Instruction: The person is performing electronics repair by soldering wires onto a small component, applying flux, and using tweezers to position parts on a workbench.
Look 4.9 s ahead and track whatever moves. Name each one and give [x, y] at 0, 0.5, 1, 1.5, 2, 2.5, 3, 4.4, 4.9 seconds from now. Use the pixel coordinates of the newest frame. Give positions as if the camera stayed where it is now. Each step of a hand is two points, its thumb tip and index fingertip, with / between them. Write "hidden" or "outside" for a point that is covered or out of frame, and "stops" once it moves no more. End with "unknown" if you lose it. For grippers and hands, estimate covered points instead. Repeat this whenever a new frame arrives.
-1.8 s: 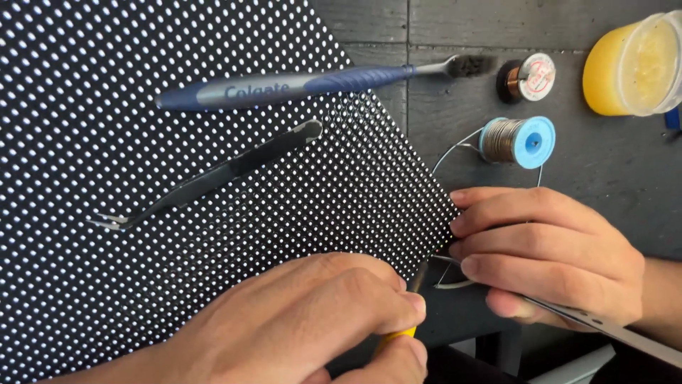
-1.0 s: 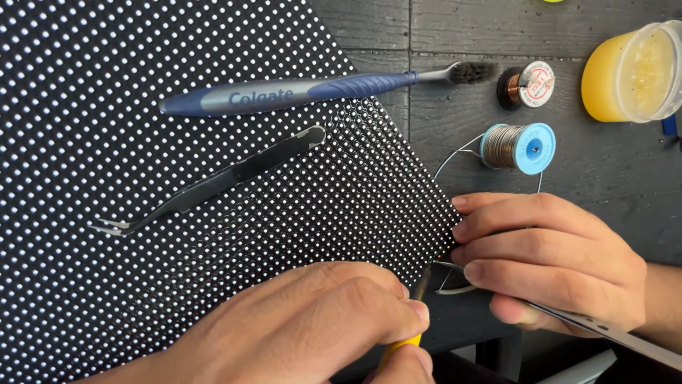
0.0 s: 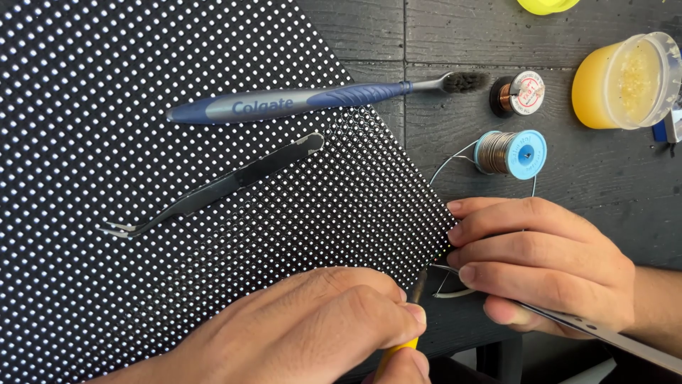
blue and yellow soldering iron: [403, 346] [407, 347] [406, 350] [411, 355] [418, 319] [407, 358] stops
left hand: [402, 367]/[409, 342] [400, 372]/[412, 346] [401, 361]/[409, 349] [415, 357]/[420, 336] outside/[418, 346] [409, 369]/[417, 342] [411, 363]/[425, 339] [414, 365]/[421, 338] [415, 357]/[418, 341]

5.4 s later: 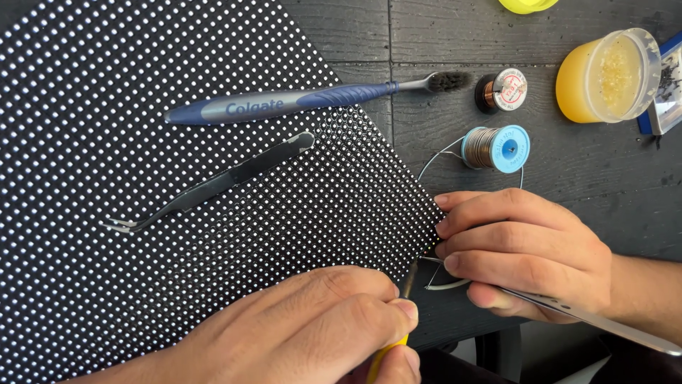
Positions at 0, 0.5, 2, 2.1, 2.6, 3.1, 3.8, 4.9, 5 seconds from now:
blue and yellow soldering iron: [392, 343] [392, 345] [392, 319] [390, 317] [333, 367] [325, 369] [326, 373] outside outside
straight silver tweezers: [563, 307] [562, 307] [554, 305] [553, 305] [549, 299] [549, 298] [544, 295] [550, 299] [549, 300]
left hand: [395, 345]/[402, 329] [402, 343]/[410, 321] [386, 360]/[377, 358] [383, 356]/[379, 352] [367, 358]/[369, 352] [367, 363]/[374, 356] [359, 361]/[368, 349] [368, 368]/[388, 347] [368, 370]/[384, 356]
right hand: [482, 299]/[455, 264] [480, 300]/[453, 264] [476, 300]/[446, 263] stops

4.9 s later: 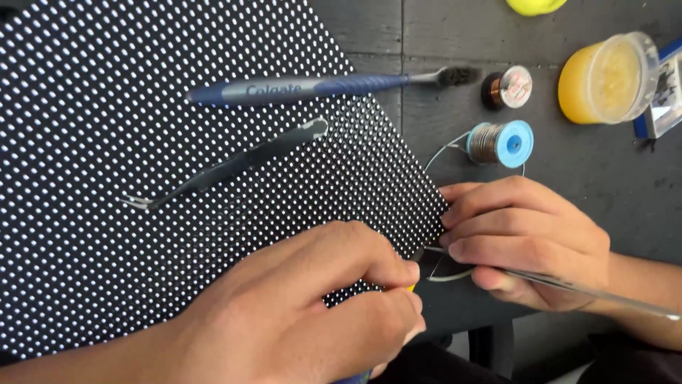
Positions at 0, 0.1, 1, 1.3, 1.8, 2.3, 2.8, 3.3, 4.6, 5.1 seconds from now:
blue and yellow soldering iron: [362, 373] [361, 378] outside outside hidden hidden hidden hidden outside outside
straight silver tweezers: [559, 284] [558, 285] [655, 308] [668, 183] [603, 124] [599, 138] [593, 186] [597, 213] [607, 223] [615, 226]
right hand: [484, 281]/[454, 247] [486, 283]/[456, 249] [574, 309]/[515, 265] [600, 208]/[617, 214] [572, 165]/[635, 176] [574, 168]/[634, 184] [577, 198]/[636, 217] [587, 234]/[645, 253] [601, 233]/[618, 204] [551, 246]/[572, 231]

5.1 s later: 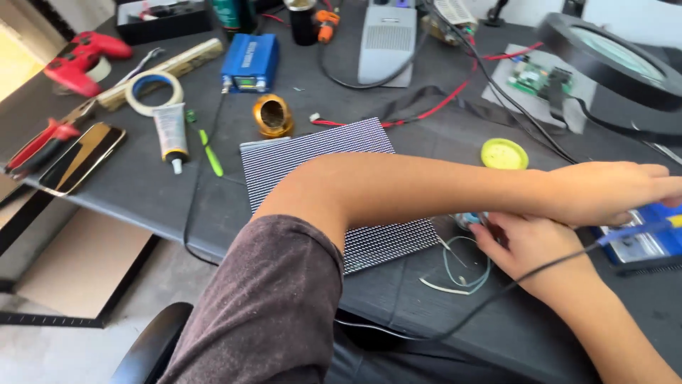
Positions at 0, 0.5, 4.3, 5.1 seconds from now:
blue and yellow soldering iron: [648, 227] hidden hidden [233, 93]
straight silver tweezers: [496, 215] [483, 203] [320, 187] [320, 187]
left hand: [616, 212]/[668, 207] [481, 209]/[472, 194] [283, 85]/[279, 83] [277, 78]/[282, 85]
right hand: [477, 229]/[499, 238] [495, 223]/[512, 227] unknown

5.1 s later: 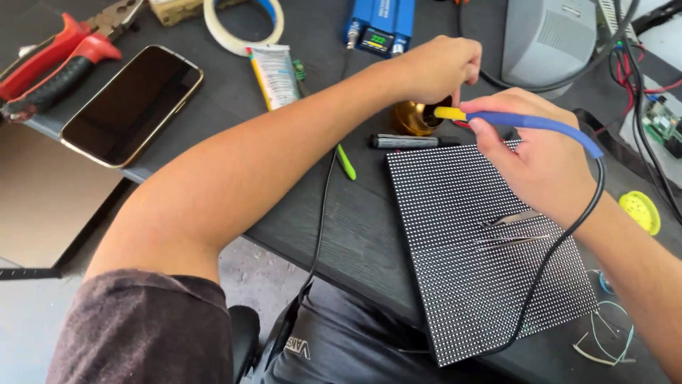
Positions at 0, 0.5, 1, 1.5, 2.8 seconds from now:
blue and yellow soldering iron: [501, 118] [497, 104] [509, 131] [577, 192] [507, 109]
left hand: [468, 71]/[469, 82] [471, 73]/[469, 85] [474, 76]/[471, 93] [490, 1]/[484, 16] [434, 84]/[433, 78]
right hand: [476, 120]/[463, 109] [472, 114]/[456, 102] [484, 134]/[484, 118] [555, 188]/[553, 168] [485, 109]/[480, 102]

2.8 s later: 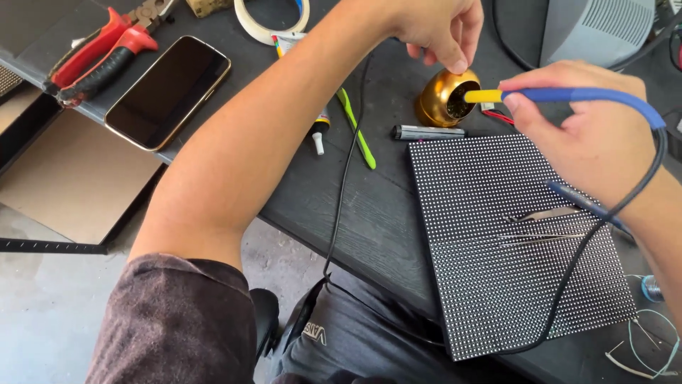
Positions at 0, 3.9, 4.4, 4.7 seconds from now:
blue and yellow soldering iron: [538, 95] outside outside outside
right hand: [513, 95]/[508, 88] outside outside unknown

